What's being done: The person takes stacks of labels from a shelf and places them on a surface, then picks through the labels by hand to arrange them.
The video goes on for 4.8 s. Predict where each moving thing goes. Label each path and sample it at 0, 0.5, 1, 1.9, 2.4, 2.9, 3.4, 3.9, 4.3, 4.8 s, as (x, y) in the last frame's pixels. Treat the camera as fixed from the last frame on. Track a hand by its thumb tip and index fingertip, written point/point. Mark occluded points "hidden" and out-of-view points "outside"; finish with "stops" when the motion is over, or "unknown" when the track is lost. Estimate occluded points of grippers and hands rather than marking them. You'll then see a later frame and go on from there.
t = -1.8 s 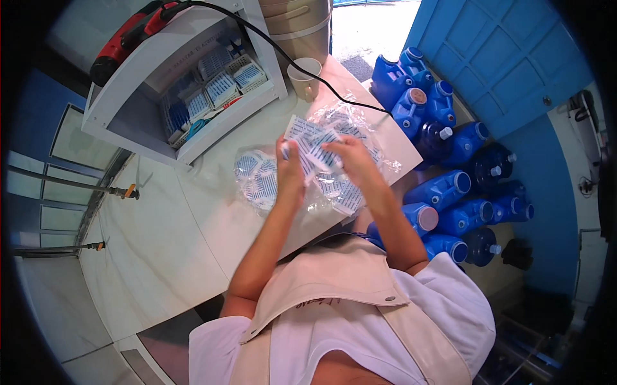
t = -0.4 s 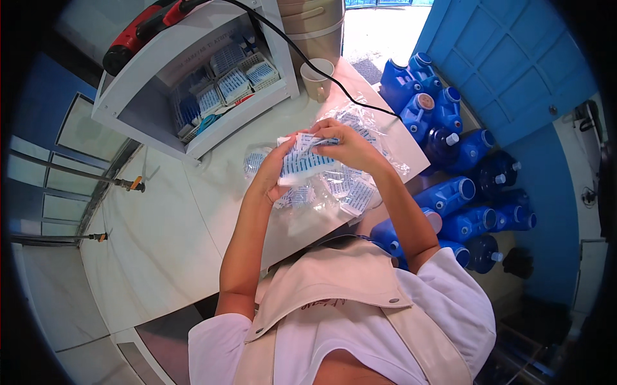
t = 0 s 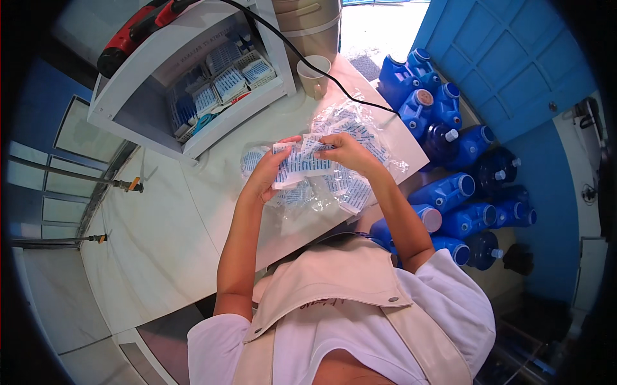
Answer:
stack of blue-printed white labels: (297, 162) (287, 164) (294, 153) (275, 147) (229, 184) (265, 166) (264, 163) (188, 78) hidden hidden
left hand: (290, 145)/(300, 140) (297, 159)/(295, 136) (287, 140)/(281, 123) (277, 137)/(271, 121) (213, 169)/(223, 173) (249, 157)/(253, 156) (259, 168)/(261, 156) (177, 89)/(175, 88) (173, 78)/(168, 73) (195, 74)/(185, 62)
right hand: (317, 156)/(316, 149) (321, 149)/(313, 131) (308, 142)/(313, 134) (283, 150)/(285, 131) (247, 190)/(225, 172) (281, 169)/(268, 154) (277, 167)/(266, 157) (221, 84)/(205, 72) (193, 90)/(186, 78) (193, 72)/(188, 65)

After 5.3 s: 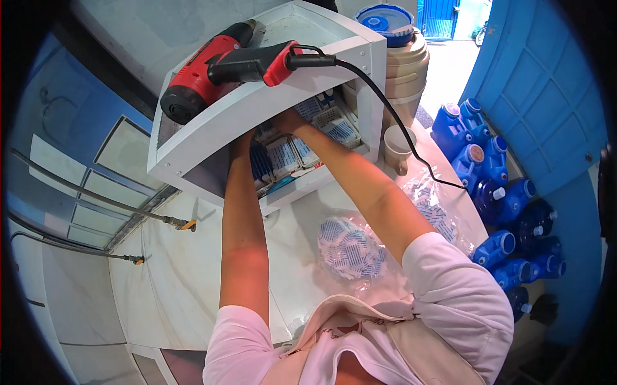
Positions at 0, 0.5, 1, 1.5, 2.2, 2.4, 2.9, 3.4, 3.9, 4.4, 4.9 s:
stack of blue-printed white labels: hidden hidden hidden (395, 212) (376, 214) (378, 209) (372, 212) (383, 225) (377, 223) (371, 221) (362, 235)
left hand: (257, 111)/(251, 96) (268, 104)/(262, 94) (414, 231)/(408, 216) (401, 220)/(392, 213) (379, 198)/(375, 193) (379, 192)/(380, 188) (374, 199)/(374, 180) (382, 210)/(379, 201) (366, 202)/(370, 200) (355, 208)/(349, 194) (344, 214)/(357, 203)
right hand: (272, 111)/(268, 104) (366, 173)/(356, 165) (430, 231)/(429, 214) (420, 233)/(422, 217) (423, 213)/(421, 204) (431, 201)/(427, 196) (406, 216)/(404, 211) (391, 221)/(389, 217) (397, 226)/(389, 220) (396, 225)/(395, 217) (384, 246)/(382, 238)

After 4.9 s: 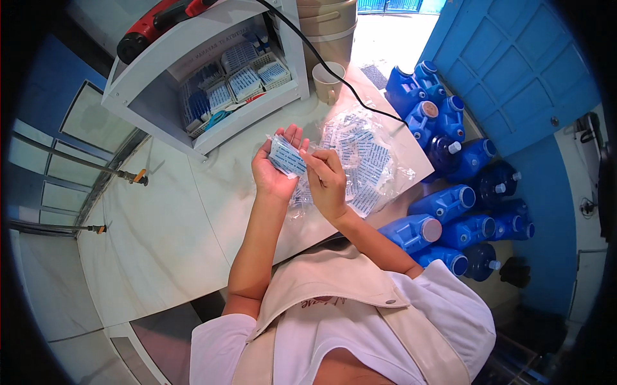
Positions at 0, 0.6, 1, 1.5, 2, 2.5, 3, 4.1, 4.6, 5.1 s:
stack of blue-printed white labels: (286, 156) (289, 152) (293, 153) (285, 158) (292, 159) (300, 172) (296, 154) (293, 144) (300, 147) (307, 149)
left hand: (269, 139)/(281, 128) (270, 138)/(282, 124) (278, 138)/(284, 127) (276, 141)/(273, 126) (283, 141)/(284, 128) (288, 132)/(311, 139) (273, 135)/(293, 139) (284, 150)/(281, 132) (288, 152)/(288, 136) (294, 153)/(295, 137)
right hand: (309, 165)/(303, 154) (300, 163)/(301, 145) (305, 158)/(306, 141) (306, 174)/(301, 152) (308, 178)/(300, 160) (303, 153)/(298, 143) (308, 138)/(310, 138) (312, 143)/(304, 118) (316, 147)/(311, 115) (322, 151)/(313, 124)

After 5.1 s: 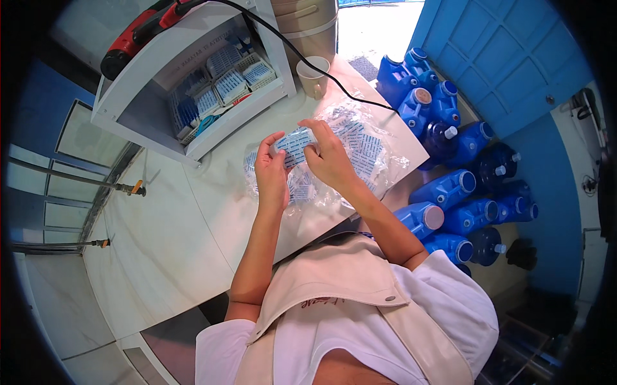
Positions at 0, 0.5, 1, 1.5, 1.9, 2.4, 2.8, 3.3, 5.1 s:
stack of blue-printed white labels: (295, 145) (295, 152) (289, 150) (286, 145) (287, 145) (288, 144) (291, 173) (328, 166) (311, 165)
left hand: (283, 151)/(282, 135) (282, 154)/(283, 139) (282, 155)/(281, 140) (276, 154)/(275, 137) (278, 152)/(276, 138) (278, 149)/(276, 135) (293, 165)/(298, 136) (331, 167)/(339, 144) (326, 154)/(326, 138)
right hand: (311, 146)/(299, 120) (309, 135)/(304, 131) (299, 147)/(300, 122) (293, 143)/(293, 134) (297, 132)/(290, 134) (298, 131)/(297, 117) (301, 152)/(292, 145) (367, 185)/(357, 172) (327, 131)/(325, 129)

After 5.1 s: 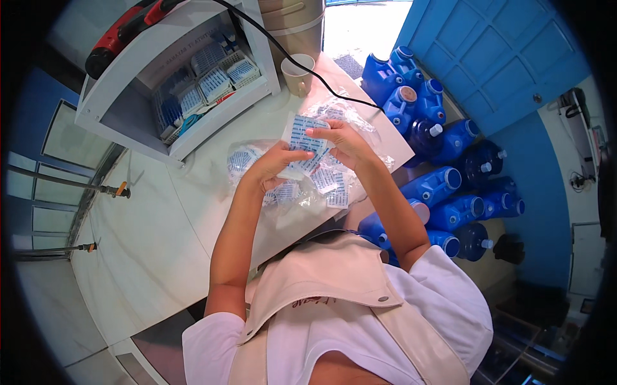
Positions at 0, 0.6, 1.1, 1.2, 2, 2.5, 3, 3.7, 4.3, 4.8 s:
stack of blue-printed white labels: (295, 164) (282, 145) (276, 140) (278, 141) (273, 154) (272, 151) (291, 161) (285, 149) (283, 152) (271, 171)
left hand: (310, 152)/(311, 137) (297, 148)/(288, 121) (278, 136)/(276, 116) (275, 131)/(278, 114) (260, 131)/(267, 125) (269, 141)/(269, 130) (297, 147)/(293, 135) (298, 136)/(289, 123) (289, 140)/(279, 123) (267, 156)/(271, 138)
right hand: (311, 129)/(310, 127) (312, 131)/(310, 127) (302, 136)/(305, 129) (294, 145)/(296, 138) (304, 139)/(307, 124) (288, 161)/(289, 149) (347, 155)/(351, 141) (311, 143)/(309, 130) (296, 152)/(293, 139) (333, 149)/(324, 139)

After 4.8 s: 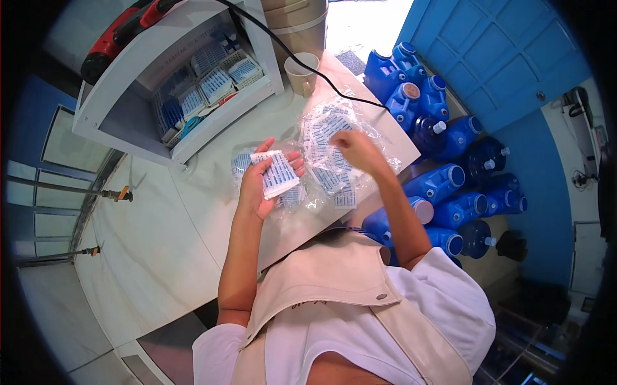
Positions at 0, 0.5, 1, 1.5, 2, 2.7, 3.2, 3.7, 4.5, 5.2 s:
stack of blue-printed white labels: (277, 173) (276, 171) (303, 162) (286, 139) (255, 153) (266, 165) (251, 161) (256, 158) (253, 154) (272, 152)
left hand: (272, 159)/(277, 140) (282, 158)/(278, 140) (312, 155)/(299, 136) (304, 139)/(292, 121) (273, 147)/(258, 128) (254, 139)/(268, 129) (258, 144)/(253, 127) (258, 145)/(245, 135) (263, 145)/(250, 125) (262, 141)/(269, 128)
right hand: (340, 149)/(330, 139) (341, 138)/(335, 128) (353, 122)/(351, 118) (331, 121)/(333, 115) (299, 138)/(297, 130) (289, 144)/(284, 136) (296, 139)/(294, 134) (285, 167)/(280, 155) (296, 139)/(291, 132) (280, 145)/(281, 140)

